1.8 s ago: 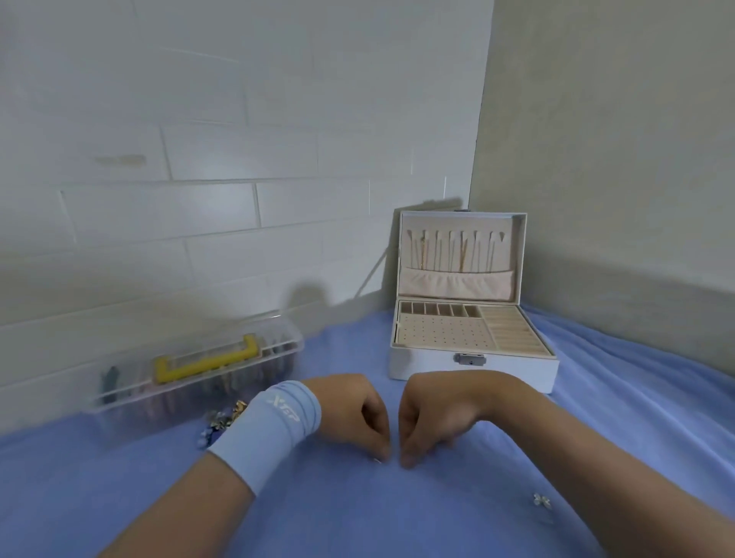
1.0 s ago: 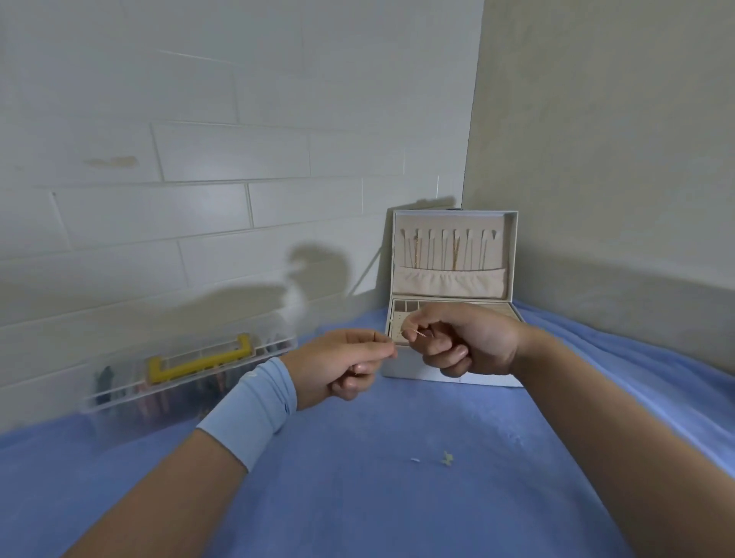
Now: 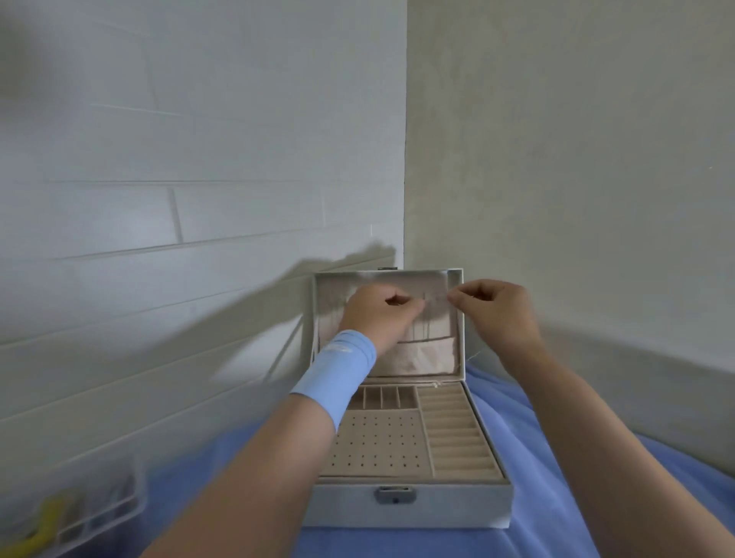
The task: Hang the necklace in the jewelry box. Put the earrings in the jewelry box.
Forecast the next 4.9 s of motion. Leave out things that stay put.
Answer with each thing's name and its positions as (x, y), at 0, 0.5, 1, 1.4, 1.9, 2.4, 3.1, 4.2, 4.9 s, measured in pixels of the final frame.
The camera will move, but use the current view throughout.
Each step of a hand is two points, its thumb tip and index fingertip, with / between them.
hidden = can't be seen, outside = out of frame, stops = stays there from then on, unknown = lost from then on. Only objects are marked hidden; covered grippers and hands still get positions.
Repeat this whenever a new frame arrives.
thin silver pendant necklace: (435, 334) (439, 324) (440, 319) (443, 318) (442, 324) (441, 322) (438, 324) (431, 323) (431, 323)
left hand: (418, 301)/(406, 322) (426, 299)/(413, 321) (435, 318)/(435, 339) (446, 334)/(451, 335) (448, 327)/(450, 335) (435, 338)/(434, 331) (433, 345)/(431, 338) (112, 508)/(143, 507) outside
right hand: (450, 291)/(451, 298) (458, 295)/(453, 300) (433, 310)/(435, 342) (444, 307)/(443, 321) (447, 363)/(450, 370) (450, 307)/(450, 320) (449, 328)/(431, 324) (152, 543)/(154, 519) outside

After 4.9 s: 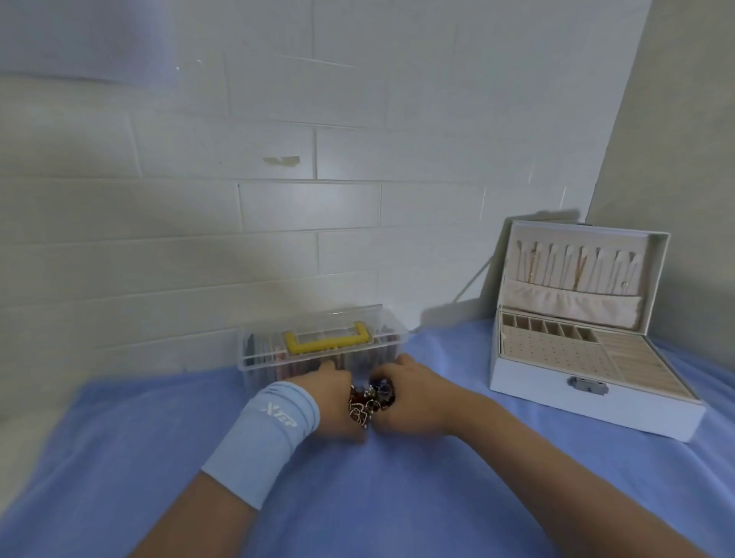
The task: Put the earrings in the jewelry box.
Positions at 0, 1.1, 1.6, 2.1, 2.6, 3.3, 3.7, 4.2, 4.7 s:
pile of mixed earrings: (369, 402) (469, 372) (510, 430) stops
pale gold stud earring: hidden hidden hidden hidden hidden (395, 378) (486, 347) (507, 348) (515, 346)
small silver stud earring: hidden hidden (384, 409) (354, 432) (365, 428) (389, 379) (489, 388) (502, 333) (513, 318)
left hand: (367, 443)/(352, 402) (465, 398)/(463, 383) (465, 383)/(470, 361) (363, 430)/(344, 413) (362, 437)/(366, 426) (387, 386)/(391, 380) (490, 392)/(489, 390) (497, 324)/(501, 331) (509, 312)/(511, 318)
right hand: (369, 418)/(371, 389) (480, 398)/(481, 392) (516, 393)/(485, 370) (376, 419)/(361, 407) (404, 396)/(402, 391) (405, 375)/(402, 379) (489, 345)/(490, 344) (504, 342)/(509, 346) (518, 337)/(514, 346)

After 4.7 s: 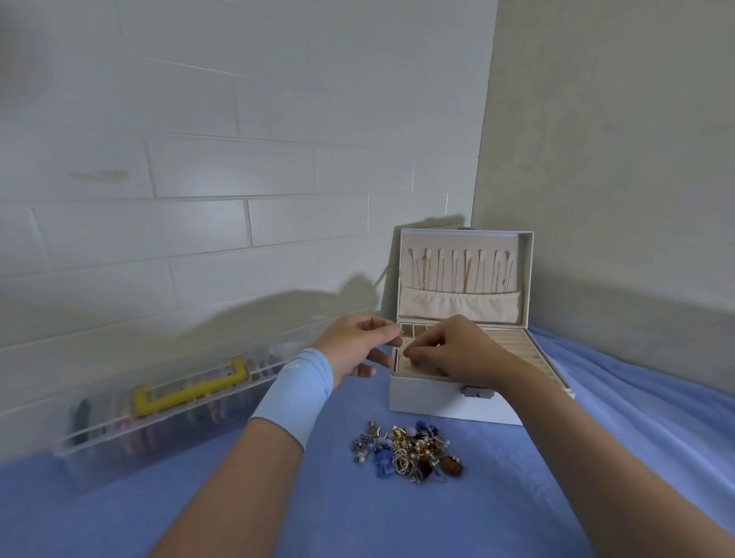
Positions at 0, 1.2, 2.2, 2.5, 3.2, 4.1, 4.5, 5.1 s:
blue bead earring: hidden hidden hidden hidden (423, 431) (421, 321) (451, 320) (451, 358)
gold hoop earring: hidden hidden hidden hidden (393, 390) (396, 354) (398, 338) (422, 330)
left hand: (396, 326)/(400, 332) (407, 357)/(401, 346) (400, 393)/(392, 395) (403, 444)/(393, 427) (397, 381)/(395, 390) (436, 344)/(429, 359) (421, 346)/(423, 362) (425, 324)/(433, 342)
right hand: (409, 350)/(406, 360) (407, 335)/(416, 337) (398, 377)/(393, 379) (416, 437)/(412, 432) (434, 446)/(425, 434) (417, 291)/(416, 315) (455, 312)/(435, 313) (434, 332)/(425, 326)

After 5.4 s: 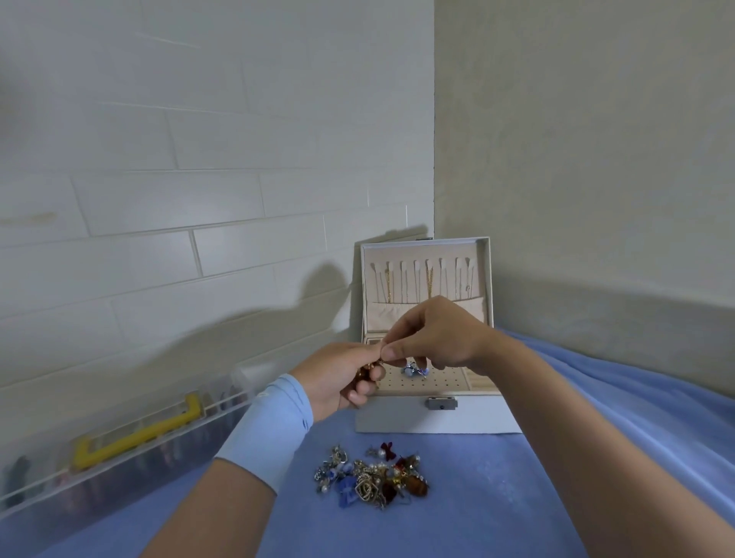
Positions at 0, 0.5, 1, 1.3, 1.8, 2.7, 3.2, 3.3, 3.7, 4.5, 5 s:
gold hoop earring: (378, 354) (450, 345) (473, 348) (475, 350) (469, 352) hidden hidden hidden (471, 347) hidden hidden
gold hoop earring: (366, 369) (388, 346) (458, 318) (469, 325) (468, 330) (467, 320) (487, 321) (489, 327) (486, 333) (477, 346) (481, 362)
left hand: (392, 346)/(398, 360) (386, 335)/(398, 339) (454, 307)/(463, 317) (465, 312)/(469, 318) (466, 314)/(466, 326) (474, 306)/(465, 317) (474, 345)/(480, 346) (478, 350)/(482, 355) (471, 337)/(470, 341) (474, 340)/(484, 332) (477, 363)/(486, 363)
right hand: (385, 353)/(386, 354) (454, 344)/(453, 344) (477, 346)/(473, 346) (478, 346)/(474, 348) (476, 345)/(467, 348) (472, 332)/(461, 313) (492, 317)/(489, 315) (494, 322)/(493, 324) (495, 337)/(495, 327) (495, 352)/(491, 348) (484, 359)/(484, 359)

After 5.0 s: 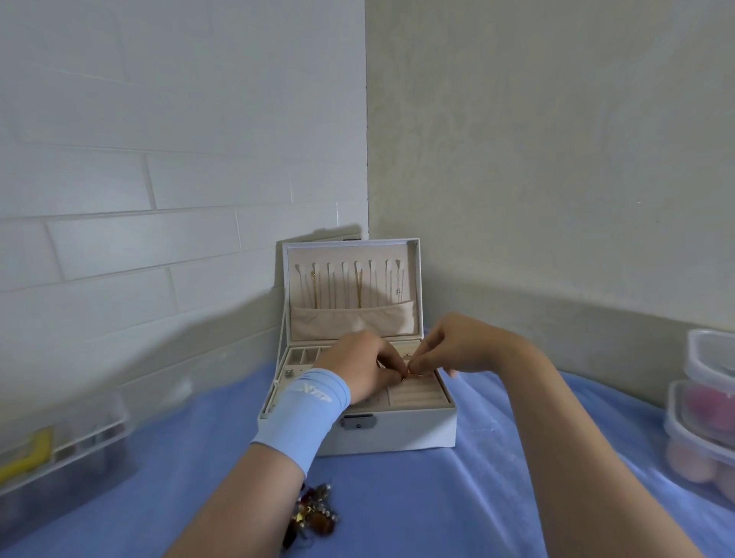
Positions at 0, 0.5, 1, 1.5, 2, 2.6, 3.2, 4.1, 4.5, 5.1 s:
blue bead earring: (338, 385) (338, 385) (327, 373) (316, 342) (296, 312) (284, 343) (281, 348) (290, 356) stops
red bow earring: (296, 481) (296, 481) (296, 481) (296, 481) (296, 481) (296, 481) (296, 481) (296, 481) (296, 481) (301, 428)
left hand: (401, 373)/(410, 373) (336, 343)/(349, 341) (330, 374)/(327, 369) (301, 327)/(306, 328) (291, 312)/(293, 304) (285, 337)/(286, 345) (274, 341)/(285, 347) (282, 365)/(291, 366) (282, 356)/(278, 342) (243, 461)/(249, 455)
right hand: (408, 369)/(408, 369) (359, 348)/(354, 353) (338, 375)/(337, 372) (335, 352)/(327, 346) (304, 313)/(302, 317) (292, 346)/(292, 347) (283, 347)/(290, 351) (299, 346)/(298, 358) (289, 349)/(290, 356) (294, 480)/(282, 479)

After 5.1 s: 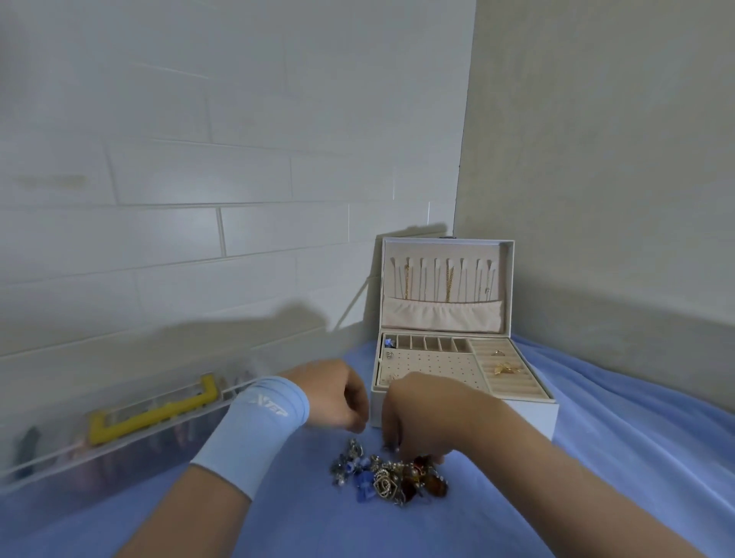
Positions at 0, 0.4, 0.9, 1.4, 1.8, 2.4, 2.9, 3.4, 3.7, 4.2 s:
red bow earring: (409, 403) (412, 376) (416, 343) (407, 351) (402, 353) (397, 355) (397, 355) (397, 355) (397, 355) hidden
small silver pearl earring: (390, 452) (391, 454) (392, 456) (377, 361) (386, 332) (383, 337) (393, 324) (393, 328) (390, 338) (385, 351)
left hand: (362, 423)/(366, 419) (388, 452)/(394, 443) (398, 450)/(400, 444) (368, 353)/(370, 362) (377, 332)/(383, 339) (377, 335)/(385, 342) (388, 318)/(395, 323) (390, 324)/(397, 332) (382, 337)/(391, 342) (377, 348)/(388, 346)
right hand: (405, 446)/(392, 445) (414, 395)/(394, 408) (422, 343)/(410, 347) (406, 346)/(408, 348) (406, 348)/(399, 349) (405, 353)/(392, 340) (389, 332)/(390, 313) (393, 331)/(389, 324) (397, 336)/(394, 335) (386, 348)/(387, 351)

